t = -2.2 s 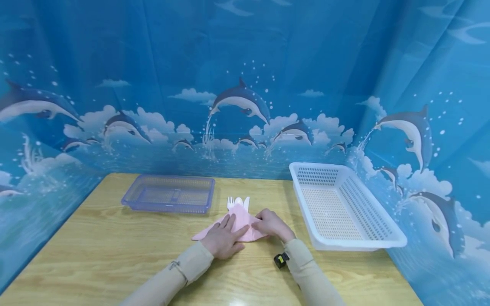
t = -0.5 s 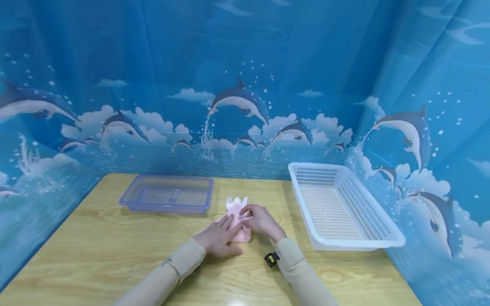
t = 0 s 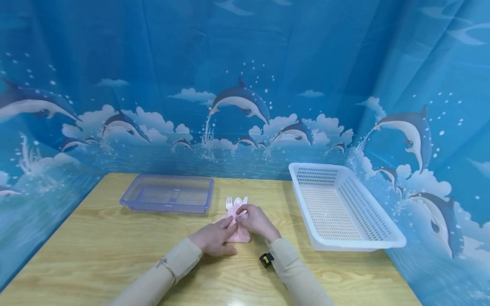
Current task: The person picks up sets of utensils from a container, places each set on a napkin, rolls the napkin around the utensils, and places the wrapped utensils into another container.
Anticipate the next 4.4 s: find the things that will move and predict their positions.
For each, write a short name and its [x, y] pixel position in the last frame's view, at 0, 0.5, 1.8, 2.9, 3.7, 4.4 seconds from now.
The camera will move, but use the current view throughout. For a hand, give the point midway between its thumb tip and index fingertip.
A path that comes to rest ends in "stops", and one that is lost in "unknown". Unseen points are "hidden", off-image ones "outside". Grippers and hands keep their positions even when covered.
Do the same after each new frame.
left hand: [237, 238] [237, 226] [226, 234] [223, 236] stops
right hand: [236, 217] [237, 224] [233, 218] [233, 221] [230, 231] [233, 234]

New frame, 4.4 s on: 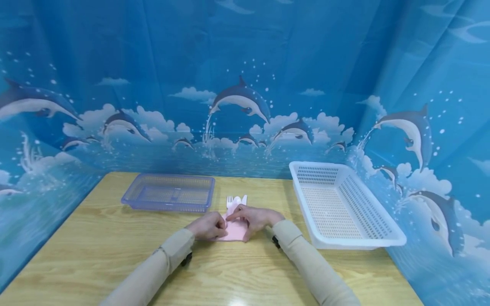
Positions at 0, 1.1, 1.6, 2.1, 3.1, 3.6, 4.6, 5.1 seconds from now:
left hand: [223, 236] [223, 235] [222, 243] [222, 246] [212, 234] [216, 233] [228, 230] [233, 231]
right hand: [234, 233] [226, 227] [226, 228] [224, 229] [226, 234] [226, 234] [227, 227] [232, 223]

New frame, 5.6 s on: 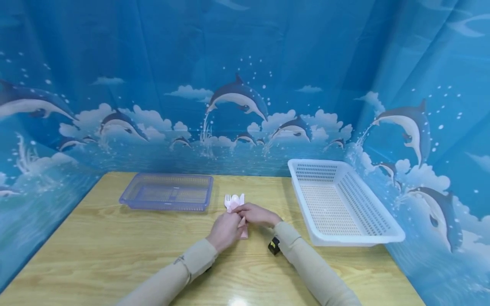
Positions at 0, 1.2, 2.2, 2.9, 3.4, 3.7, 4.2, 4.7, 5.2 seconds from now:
pink napkin bundle with white plastic cutlery: [235, 212] [236, 218] [235, 212] [231, 198] [228, 194] [229, 195] [227, 195] stops
left hand: [243, 227] [231, 218] [236, 218] [234, 215] [233, 211] stops
right hand: [233, 216] [242, 228] [242, 227] [236, 220] [236, 212] stops

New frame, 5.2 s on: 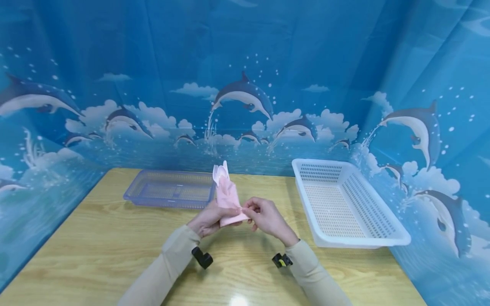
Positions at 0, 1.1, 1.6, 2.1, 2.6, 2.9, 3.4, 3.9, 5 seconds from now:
left hand: [237, 207] [237, 206] [235, 202] [236, 205] [232, 202] [234, 201] [240, 205] [240, 197] [239, 195]
right hand: [242, 212] [244, 210] [242, 208] [242, 207] [243, 205] [238, 209] [241, 207] [244, 202] [240, 202]

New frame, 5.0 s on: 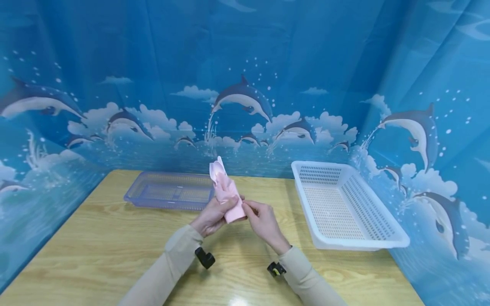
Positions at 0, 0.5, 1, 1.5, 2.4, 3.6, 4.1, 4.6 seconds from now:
pink napkin bundle with white plastic cutlery: [227, 191] [238, 189] [240, 187] [241, 187] [251, 186] [311, 168] [318, 182] [314, 202]
left hand: [239, 196] [244, 203] [240, 201] [240, 200] [247, 198] [236, 201] [234, 205] [232, 205]
right hand: [240, 204] [243, 202] [246, 201] [245, 204] [253, 203] [312, 185] [320, 194] [317, 212]

